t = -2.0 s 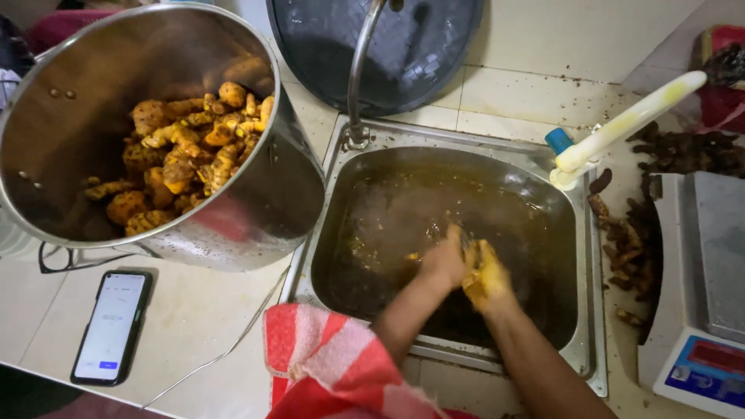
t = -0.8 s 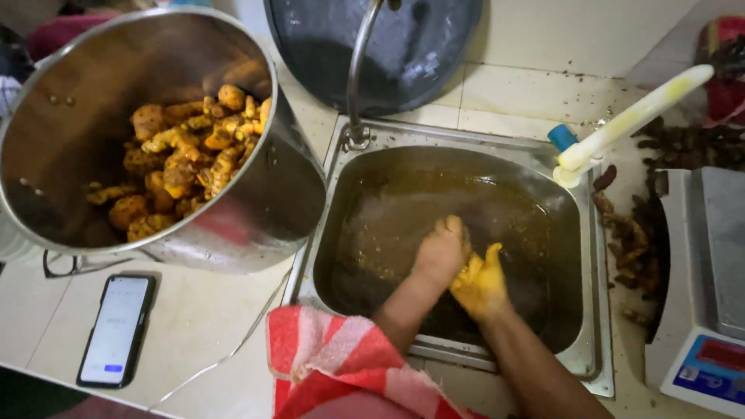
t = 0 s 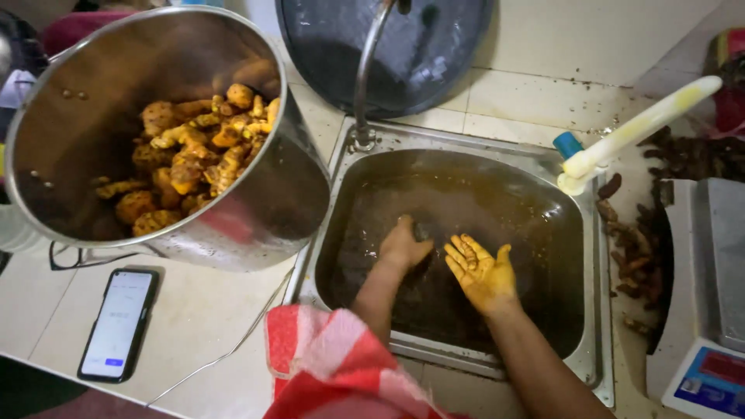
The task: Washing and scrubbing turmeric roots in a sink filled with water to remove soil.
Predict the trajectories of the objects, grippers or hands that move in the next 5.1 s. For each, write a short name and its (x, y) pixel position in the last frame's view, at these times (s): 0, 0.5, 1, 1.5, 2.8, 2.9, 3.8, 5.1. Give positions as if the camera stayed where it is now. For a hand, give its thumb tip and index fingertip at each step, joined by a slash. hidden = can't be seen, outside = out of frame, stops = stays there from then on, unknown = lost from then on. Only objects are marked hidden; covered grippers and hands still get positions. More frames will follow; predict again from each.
steel wool scrubber: (419, 233) (460, 224) (439, 214) (473, 248) hidden hidden (427, 235) (450, 248)
left hand: (434, 243)/(412, 223) (464, 234)/(450, 217) (444, 218)/(434, 217) (485, 259)/(469, 240) (496, 255)/(474, 235) (466, 237)/(458, 225) (428, 220)/(421, 212) (455, 257)/(456, 242)
right hand: (509, 248)/(463, 236) (504, 242)/(461, 235) (501, 236)/(462, 232) (481, 244)/(474, 239) (479, 254)/(475, 240) (480, 243)/(474, 247) (469, 247)/(464, 236) (449, 264)/(452, 251)

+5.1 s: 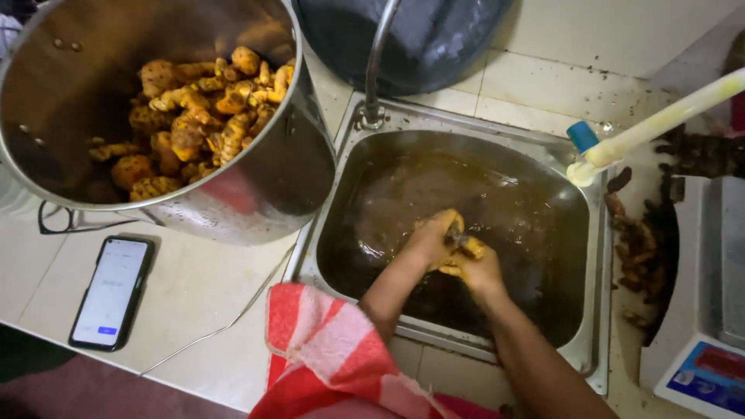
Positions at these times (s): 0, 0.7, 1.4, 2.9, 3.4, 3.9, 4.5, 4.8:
steel wool scrubber: (454, 234) (450, 227) (430, 225) (439, 211) (404, 216) (417, 216) (433, 217) (433, 223)
small knobby turmeric root: (470, 247) (472, 244) (463, 242) (458, 237) (451, 238) (460, 248) (456, 242) (459, 239)
left hand: (459, 244)/(460, 229) (457, 240)/(456, 219) (442, 225)/(430, 205) (449, 220)/(440, 209) (411, 232)/(399, 214) (417, 208)/(398, 191) (438, 225)/(441, 208) (430, 236)/(438, 218)
right hand: (450, 251)/(455, 238) (450, 246)/(456, 239) (451, 252)/(463, 244) (449, 240)/(456, 228) (455, 227)/(460, 221) (464, 240)/(459, 229) (457, 244)/(454, 231) (460, 242)/(465, 231)

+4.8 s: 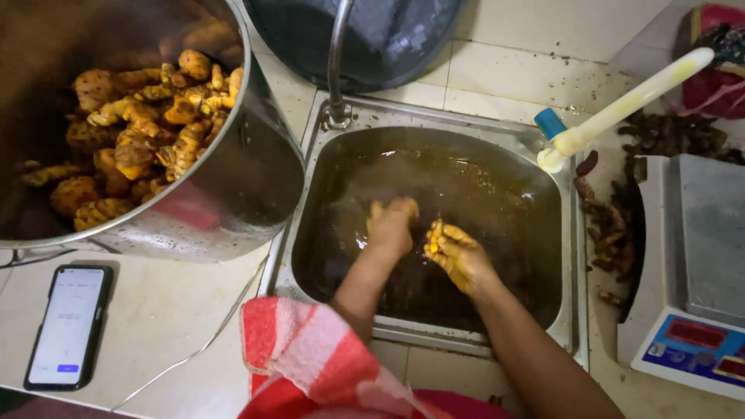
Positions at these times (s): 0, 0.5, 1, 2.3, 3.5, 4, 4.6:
steel wool scrubber: (408, 223) (410, 235) hidden (363, 206) hidden (386, 212) hidden
slender turmeric root: hidden hidden hidden (437, 258) (428, 273) (447, 236) hidden
left hand: (406, 236)/(413, 218) (428, 246)/(418, 234) (349, 150)/(353, 133) (381, 200)/(365, 195) (374, 242)/(361, 217) (399, 218)/(386, 203) (451, 217)/(445, 209)
right hand: (437, 240)/(440, 229) (442, 234)/(442, 217) (488, 213)/(486, 200) (442, 228)/(423, 242) (428, 234)/(411, 250) (451, 228)/(439, 218) (475, 221)/(448, 217)

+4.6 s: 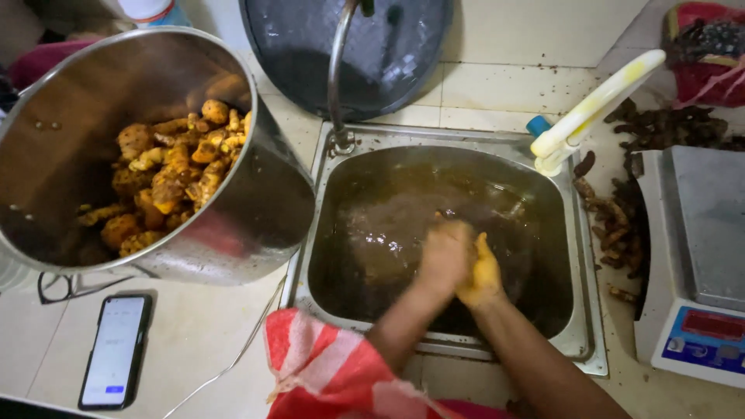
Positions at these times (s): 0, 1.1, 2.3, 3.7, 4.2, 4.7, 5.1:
steel wool scrubber: hidden (455, 225) (400, 222) (427, 223) (413, 207) (433, 216) (444, 225)
left hand: (456, 230)/(449, 222) (461, 232)/(447, 219) (416, 228)/(399, 217) (439, 227)/(427, 212) (422, 210)/(402, 197) (441, 232)/(430, 201) (440, 242)/(440, 207)
right hand: (482, 232)/(455, 230) (487, 231)/(462, 240) (461, 241)/(451, 231) (464, 239)/(457, 236) (458, 242)/(448, 240) (448, 247)/(445, 239) (452, 246)/(454, 238)

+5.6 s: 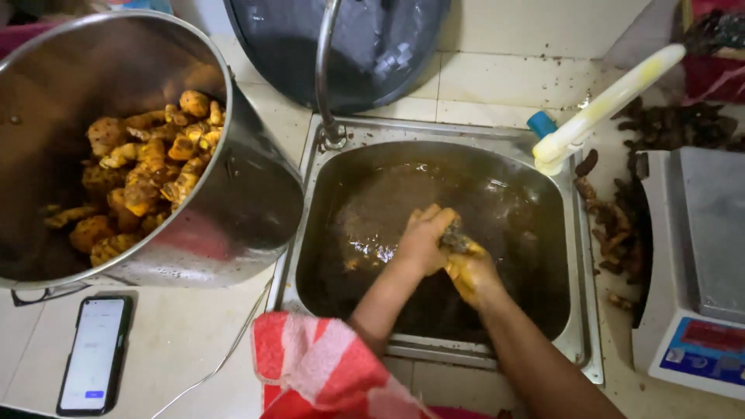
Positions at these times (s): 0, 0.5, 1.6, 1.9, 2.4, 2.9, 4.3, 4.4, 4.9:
steel wool scrubber: (454, 240) (434, 229) (433, 219) (436, 220) (405, 209) (436, 247) (442, 228) (420, 213) (432, 226)
left hand: (447, 250)/(457, 221) (426, 232)/(435, 215) (439, 229)/(427, 216) (443, 237)/(429, 213) (410, 216)/(396, 196) (446, 232)/(435, 220) (439, 231)/(446, 221) (417, 223)/(423, 213) (390, 227)/(384, 202)
right hand: (447, 254)/(450, 240) (450, 237)/(449, 228) (435, 256)/(434, 245) (434, 252)/(434, 242) (445, 243)/(442, 226) (453, 241)/(453, 229) (450, 240)/(449, 231) (453, 238)/(449, 225) (452, 241)/(447, 224)

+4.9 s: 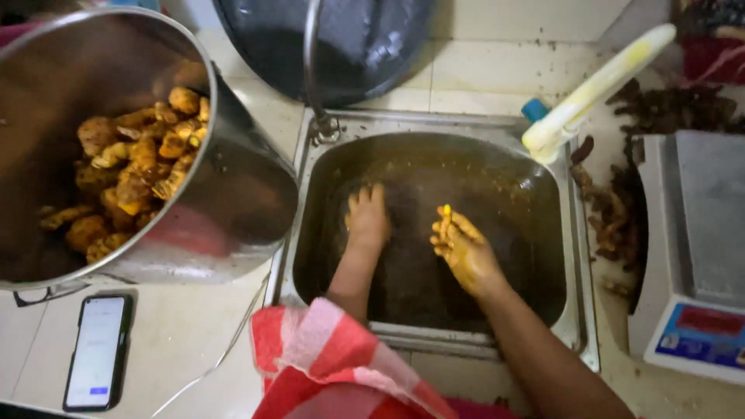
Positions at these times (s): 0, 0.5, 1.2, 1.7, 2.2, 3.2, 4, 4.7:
steel wool scrubber: (428, 215) (441, 228) (447, 212) (422, 208) (393, 208) (417, 218) (436, 221) (405, 224)
slender turmeric root: (446, 222) (453, 237) (450, 230) (434, 228) (439, 235) (428, 244) (441, 245) (435, 228)
left hand: (387, 217)/(380, 192) (442, 233)/(444, 216) (448, 219)/(455, 207) (425, 214)/(430, 202) (405, 215)/(401, 194) (422, 232)/(424, 205) (432, 229)/(439, 215) (417, 216)/(411, 202)
right hand: (449, 229)/(443, 212) (434, 243)/(440, 224) (438, 238)/(445, 227) (434, 236)/(436, 226) (447, 224)/(448, 221) (431, 240)/(427, 232) (439, 238)/(432, 232) (434, 235)/(434, 218)

